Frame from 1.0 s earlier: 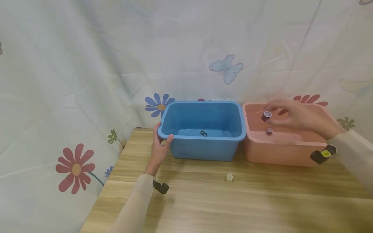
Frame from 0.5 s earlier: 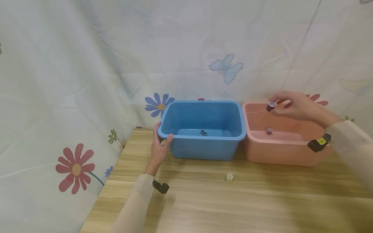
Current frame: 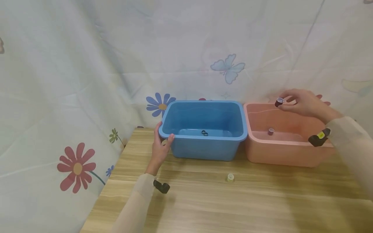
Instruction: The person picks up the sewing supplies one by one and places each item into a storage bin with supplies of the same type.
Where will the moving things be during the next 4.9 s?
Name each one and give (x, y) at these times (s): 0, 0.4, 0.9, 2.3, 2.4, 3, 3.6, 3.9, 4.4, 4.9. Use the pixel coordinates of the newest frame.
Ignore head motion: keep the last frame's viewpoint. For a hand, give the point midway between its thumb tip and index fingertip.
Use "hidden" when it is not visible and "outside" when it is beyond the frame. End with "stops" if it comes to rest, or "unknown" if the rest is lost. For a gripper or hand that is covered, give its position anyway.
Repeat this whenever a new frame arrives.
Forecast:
dark maroon thread spool: (279, 102) (286, 101) (292, 101) (288, 137) stops
right hand: (271, 105) (278, 104) (284, 105) (282, 102) (280, 103) (276, 107) (269, 120) (267, 124) (255, 141) (242, 156)

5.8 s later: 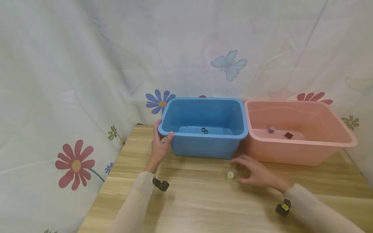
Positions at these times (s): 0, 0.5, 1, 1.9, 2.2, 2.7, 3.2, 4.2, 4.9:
pale yellow thread spool: (230, 175) (230, 175) (231, 177) (231, 177) (231, 174) (232, 172) (233, 172) (238, 165) (247, 144)
right hand: (228, 169) (226, 174) (227, 177) (227, 176) (227, 174) (227, 172) (229, 171) (234, 165) (242, 144)

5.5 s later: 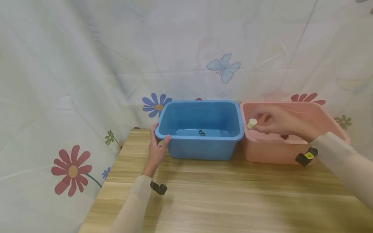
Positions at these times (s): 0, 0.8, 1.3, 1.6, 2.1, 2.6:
pale yellow thread spool: (252, 124) (273, 109) (280, 108) (279, 108) (275, 111) (270, 137)
right hand: (248, 125) (266, 111) (272, 109) (273, 110) (269, 109) (266, 106)

